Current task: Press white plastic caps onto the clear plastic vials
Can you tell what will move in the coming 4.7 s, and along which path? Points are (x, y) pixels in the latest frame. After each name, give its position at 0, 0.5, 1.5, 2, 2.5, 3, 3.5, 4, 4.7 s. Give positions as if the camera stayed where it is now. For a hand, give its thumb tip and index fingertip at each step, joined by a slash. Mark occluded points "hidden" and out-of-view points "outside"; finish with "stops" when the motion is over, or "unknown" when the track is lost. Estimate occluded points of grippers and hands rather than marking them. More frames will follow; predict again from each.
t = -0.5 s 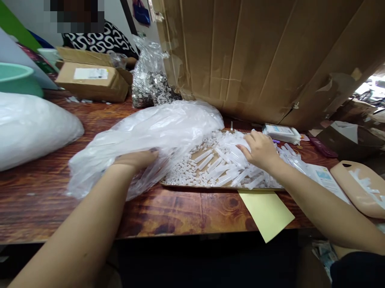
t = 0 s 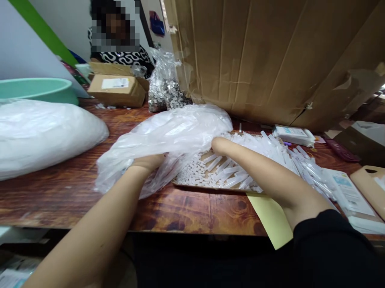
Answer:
clear plastic vial: hidden hidden (229, 187) (237, 199) (229, 197) stops
clear plastic vial: hidden hidden (229, 208) (238, 220) (234, 212) (233, 213) (236, 214) stops
clear plastic vial: hidden hidden (209, 205) (220, 214) (216, 212) stops
small white plastic cap: hidden hidden (259, 188) (252, 199) (240, 198) (240, 196) (242, 201) (244, 199) hidden
clear plastic tube cover: hidden hidden hidden hidden hidden hidden hidden (277, 188) (239, 197)
left hand: (174, 151)/(167, 154) (162, 164)/(162, 156) (220, 189)/(217, 188) (232, 199)/(232, 202) (230, 196)/(227, 199) (228, 195)/(227, 196) (230, 199)/(229, 198) (232, 198)/(231, 197) (233, 199)/(231, 197)

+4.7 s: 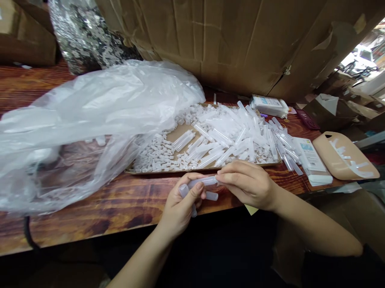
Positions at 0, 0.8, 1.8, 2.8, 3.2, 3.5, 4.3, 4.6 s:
clear plastic vial: (203, 182) (204, 185) (246, 109) hidden hidden hidden hidden hidden
clear plastic vial: (210, 196) (209, 198) (205, 192) (201, 183) (202, 184) (211, 184) (211, 189) (208, 188)
clear plastic vial: (188, 199) (186, 199) (183, 199) (182, 200) (182, 193) (196, 193) stops
left hand: (205, 182)/(204, 180) (205, 183)/(205, 182) (194, 178)/(196, 183) (201, 186)/(197, 181) (205, 186)/(200, 178) (215, 189)/(213, 183) (215, 195)/(217, 187) (213, 193)/(212, 186)
right hand: (224, 182)/(217, 185) (219, 185)/(220, 189) (248, 113)/(245, 123) (262, 161)/(260, 162) (264, 162)/(261, 162) (261, 162)/(260, 162) (261, 161)/(257, 159) (262, 160)/(262, 157)

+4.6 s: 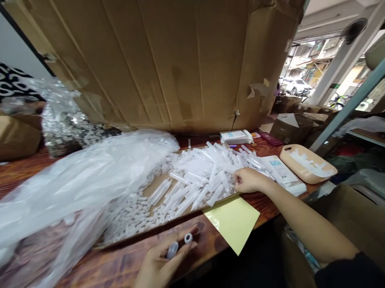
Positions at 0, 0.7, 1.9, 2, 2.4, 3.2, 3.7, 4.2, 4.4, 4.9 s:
clear plastic vial: (188, 238) (187, 230) hidden hidden (193, 227) (184, 200) (179, 184) (189, 185) (189, 186) (187, 187)
clear plastic vial: (173, 250) (177, 242) (183, 240) (183, 239) (185, 239) (167, 190) (169, 196) (174, 200) stops
left hand: (192, 244)/(194, 234) (191, 233)/(195, 233) (189, 237)/(197, 239) (189, 237)/(197, 238) (192, 233)/(198, 224) (180, 180)/(176, 177) (182, 186)/(178, 184) (184, 190)/(187, 182) (184, 190)/(187, 184) (183, 192)/(187, 188)
right hand: (239, 188)/(238, 186) (192, 228)/(191, 234) unknown

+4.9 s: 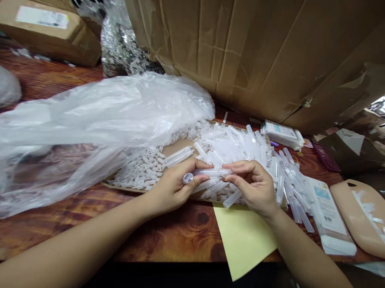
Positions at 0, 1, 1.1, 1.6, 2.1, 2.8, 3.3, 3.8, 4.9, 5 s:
clear plastic vial: (212, 173) (215, 180) (217, 176) (217, 186) (256, 142) hidden hidden hidden hidden hidden
clear plastic vial: (188, 178) (194, 182) (192, 179) (195, 203) (194, 173) (193, 160) (198, 163) (195, 167) (209, 182) (209, 183)
left hand: (206, 176)/(210, 170) (210, 180)/(215, 180) (211, 179)/(214, 180) (209, 190)/(215, 185) (209, 179)/(206, 159) (204, 161)/(202, 166) (207, 166)/(212, 164) (207, 169)/(204, 167) (208, 179)/(201, 184) (208, 181)/(201, 186)
right hand: (229, 178)/(235, 174) (230, 180)/(228, 182) (228, 181)/(227, 181) (224, 180)/(230, 193) (258, 150)/(259, 153) (267, 197)/(263, 204) (273, 199)/(260, 204) (265, 183)/(261, 185) (228, 187)/(226, 188) (228, 187)/(228, 190)

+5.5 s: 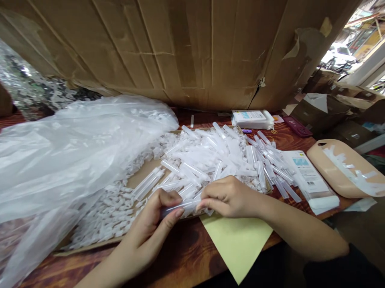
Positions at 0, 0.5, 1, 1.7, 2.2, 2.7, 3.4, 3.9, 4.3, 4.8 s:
clear plastic vial: (179, 208) (156, 194) (157, 190) (164, 199) (167, 203) (171, 206) (171, 212) (170, 213) (182, 216) (218, 148)
left hand: (179, 210)/(174, 209) (161, 188)/(157, 191) (166, 187)/(161, 186) (170, 196)/(164, 198) (170, 201)/(166, 202) (174, 206)/(168, 206) (179, 213)/(169, 214) (175, 215)/(165, 217) (176, 221)/(167, 230) (160, 185)/(156, 176)
right hand: (197, 207)/(206, 212) (261, 186)/(251, 197) (244, 180)/(240, 178) (187, 195)/(176, 192) (189, 204)/(180, 202) (187, 199)/(195, 205) (184, 205)/(197, 212) (188, 211)/(185, 212) (188, 214)/(188, 212) (216, 153)/(215, 148)

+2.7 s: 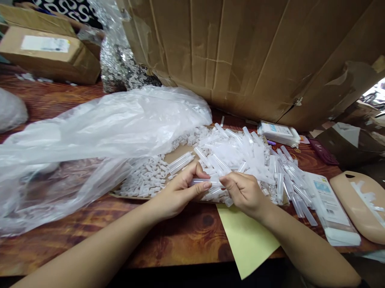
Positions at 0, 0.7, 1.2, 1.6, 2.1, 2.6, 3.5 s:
clear plastic vial: (206, 182) (205, 187) (207, 187) (215, 192) (251, 147) hidden hidden
left hand: (214, 182)/(202, 182) (212, 190)/(202, 189) (210, 189)/(201, 190) (209, 196)/(204, 199) (195, 164)/(193, 157) (194, 162)/(190, 165) (202, 173)/(202, 168)
right hand: (221, 181)/(223, 189) (217, 185)/(224, 195) (221, 190)/(218, 190) (221, 192)/(219, 192) (248, 151)/(248, 147) (233, 184)/(229, 181) (230, 179)/(227, 181)

